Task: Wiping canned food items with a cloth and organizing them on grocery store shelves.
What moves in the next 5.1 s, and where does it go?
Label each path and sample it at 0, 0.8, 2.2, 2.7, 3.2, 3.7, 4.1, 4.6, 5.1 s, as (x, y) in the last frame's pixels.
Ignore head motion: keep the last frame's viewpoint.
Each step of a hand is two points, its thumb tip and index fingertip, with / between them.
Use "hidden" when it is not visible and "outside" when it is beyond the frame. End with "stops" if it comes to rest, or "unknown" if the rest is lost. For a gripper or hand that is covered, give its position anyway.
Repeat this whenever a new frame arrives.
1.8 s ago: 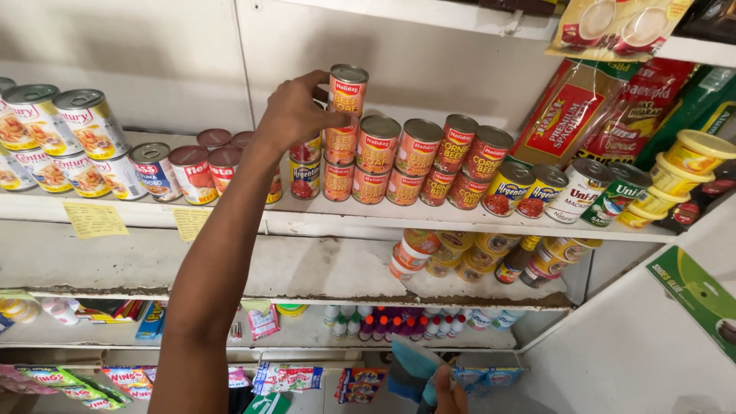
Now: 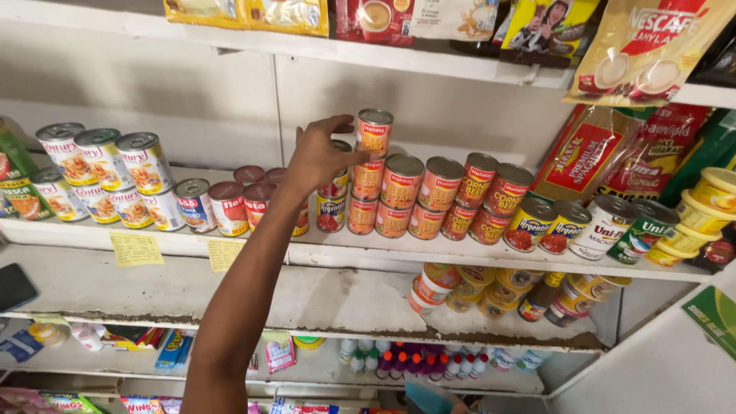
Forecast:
left hand: (369, 159)/(349, 124) (447, 318)/(423, 242) outside outside outside outside outside outside unknown

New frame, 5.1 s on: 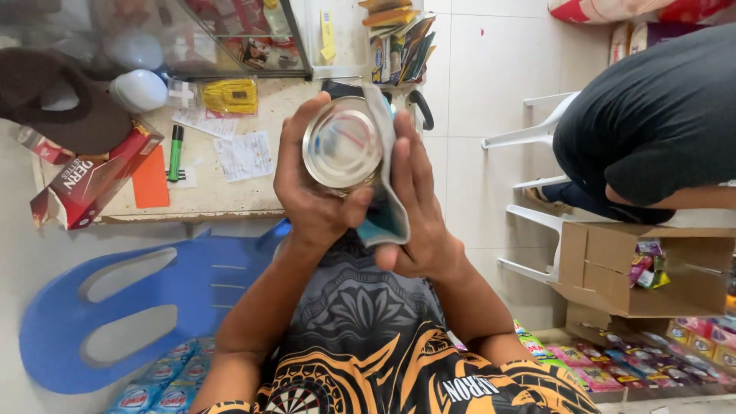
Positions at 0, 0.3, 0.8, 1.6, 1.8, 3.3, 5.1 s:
teal and gray wiping cloth: (385, 184) (413, 170) (480, 282) outside (404, 371) (357, 282) (310, 299)
yellow and light blue can: (343, 147) (375, 169) (445, 303) outside (384, 387) (339, 296) (283, 310)
left hand: (384, 199)/(324, 101) (340, 190)/(342, 101) (428, 326)/(460, 251) outside (365, 289)/(369, 283) (318, 270)/(316, 271) (206, 354)/(211, 351)
right hand: (383, 267)/(397, 136) (428, 217)/(430, 126) (443, 344)/(484, 299) outside (370, 381)/(398, 382) (325, 299)/(357, 293) (268, 319)/(315, 311)

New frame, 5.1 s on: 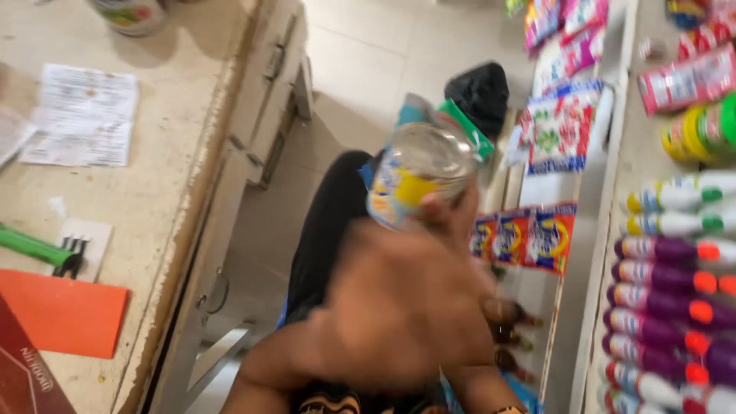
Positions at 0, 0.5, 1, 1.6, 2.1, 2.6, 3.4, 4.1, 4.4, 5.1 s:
teal and gray wiping cloth: (414, 113) (264, 45) outside (431, 159) (549, 214) (521, 368) (556, 380) (493, 345) (573, 328) (500, 330)
yellow and light blue can: (421, 175) (246, 102) (197, 87) (175, 79) stops
blue Angel milk can: outside outside outside (380, 125) (415, 207) (500, 285) (508, 314) (467, 258) (497, 309) (462, 261)
left hand: (470, 326)/(466, 304) (291, 125)/(196, 83) (243, 90)/(145, 69) (390, 166)/(359, 87) (415, 237)/(404, 164) (522, 362)/(501, 233) (537, 350)/(531, 270) (483, 309)/(472, 235) (523, 358)/(517, 262) (475, 303)/(466, 232)
right hand: (429, 203)/(442, 128) (277, 18)/(268, 30) outside (370, 175)/(409, 111) (561, 215)/(565, 167) (604, 374)/(574, 242) (628, 369)/(596, 265) (525, 350)/(586, 270) (615, 365)/(613, 249) (477, 328)/(557, 281)

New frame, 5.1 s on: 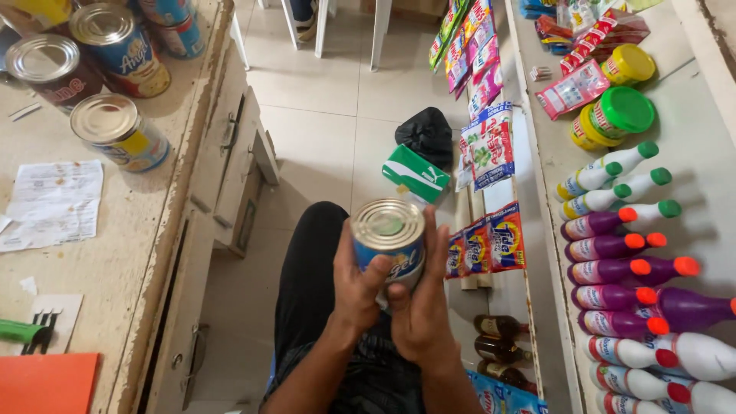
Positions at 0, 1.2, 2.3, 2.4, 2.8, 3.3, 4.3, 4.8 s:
teal and gray wiping cloth: (412, 276) (396, 331) (390, 315) (390, 316) (404, 312) (390, 338) (393, 319) (418, 300)
blue Angel milk can: (389, 241) (422, 254) (419, 239) (427, 242) (398, 248) (411, 258) (397, 245) (391, 247)
left hand: (388, 259)/(383, 213) (448, 286)/(399, 214) (446, 269)/(402, 205) (452, 275)/(408, 206) (436, 279)/(371, 209) (445, 294)/(384, 215) (434, 280)/(380, 207) (430, 283)/(372, 211)
right hand: (394, 280)/(444, 224) (444, 265)/(422, 246) (440, 252)/(421, 244) (440, 254)/(422, 249) (443, 258)/(426, 261) (438, 271)/(420, 260) (438, 262)/(415, 253) (451, 249)/(426, 242)

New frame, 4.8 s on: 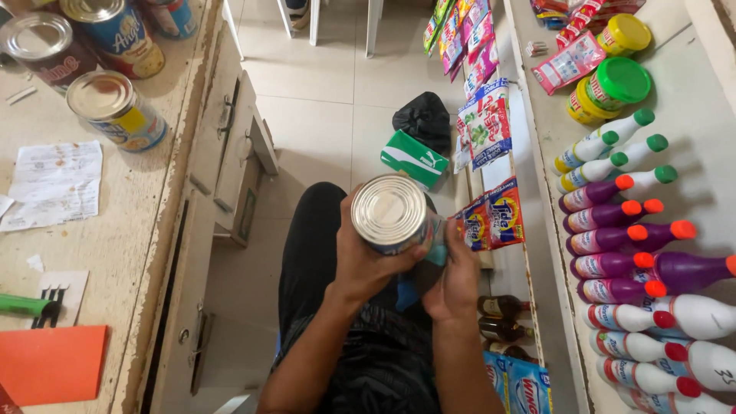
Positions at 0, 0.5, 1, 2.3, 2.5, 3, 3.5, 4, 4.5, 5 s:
teal and gray wiping cloth: (421, 270) (418, 264) (415, 271) (393, 311) (410, 291) (394, 295) (394, 287) (398, 283) (421, 266) (387, 310)
blue Angel milk can: (392, 216) (392, 216) (396, 217) (406, 238) (396, 229) (394, 216) (380, 211) (379, 215) (387, 230) (401, 221)
left hand: (432, 249)/(372, 182) (428, 248)/(372, 181) (434, 255)/(380, 181) (440, 277)/(388, 199) (431, 265)/(380, 192) (430, 248)/(374, 182) (419, 240)/(361, 178) (415, 243)/(358, 182) (425, 255)/(371, 194) (436, 251)/(375, 189)
right hand: (452, 218)/(426, 213) (449, 220)/(428, 219) (449, 224)/(427, 222) (415, 249)/(413, 240) (449, 229)/(428, 223) (420, 242)/(407, 233) (420, 234)/(401, 239) (434, 231)/(411, 230) (449, 227)/(429, 226) (431, 243)/(415, 234)

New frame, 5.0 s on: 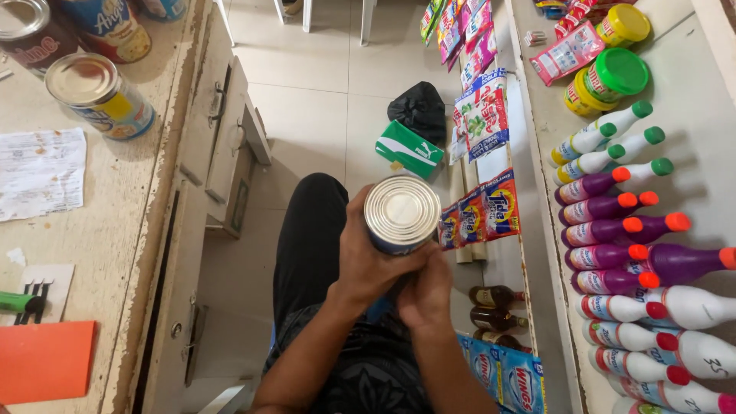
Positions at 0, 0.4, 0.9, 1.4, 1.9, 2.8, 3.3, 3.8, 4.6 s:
teal and gray wiping cloth: (385, 305) (408, 261) (388, 282) (407, 270) (441, 245) (443, 237) (427, 232) (413, 236) (435, 269)
blue Angel milk can: (401, 216) (380, 206) (370, 202) (382, 212) (400, 219) (397, 211) (390, 223) (390, 213) (409, 229)
left hand: (437, 247)/(375, 183) (421, 232)/(358, 175) (408, 222)/(350, 173) (420, 227)/(364, 178) (446, 249)/(376, 182) (433, 236)/(383, 180) (418, 235)/(385, 183) (418, 240)/(389, 181) (425, 287)/(389, 167)
right hand: (430, 238)/(414, 229) (441, 221)/(418, 213) (430, 230)/(402, 221) (447, 220)/(416, 210) (450, 228)/(426, 217) (484, 249)/(446, 196) (454, 245)/(438, 190) (430, 235)/(437, 179) (436, 238)/(437, 185)

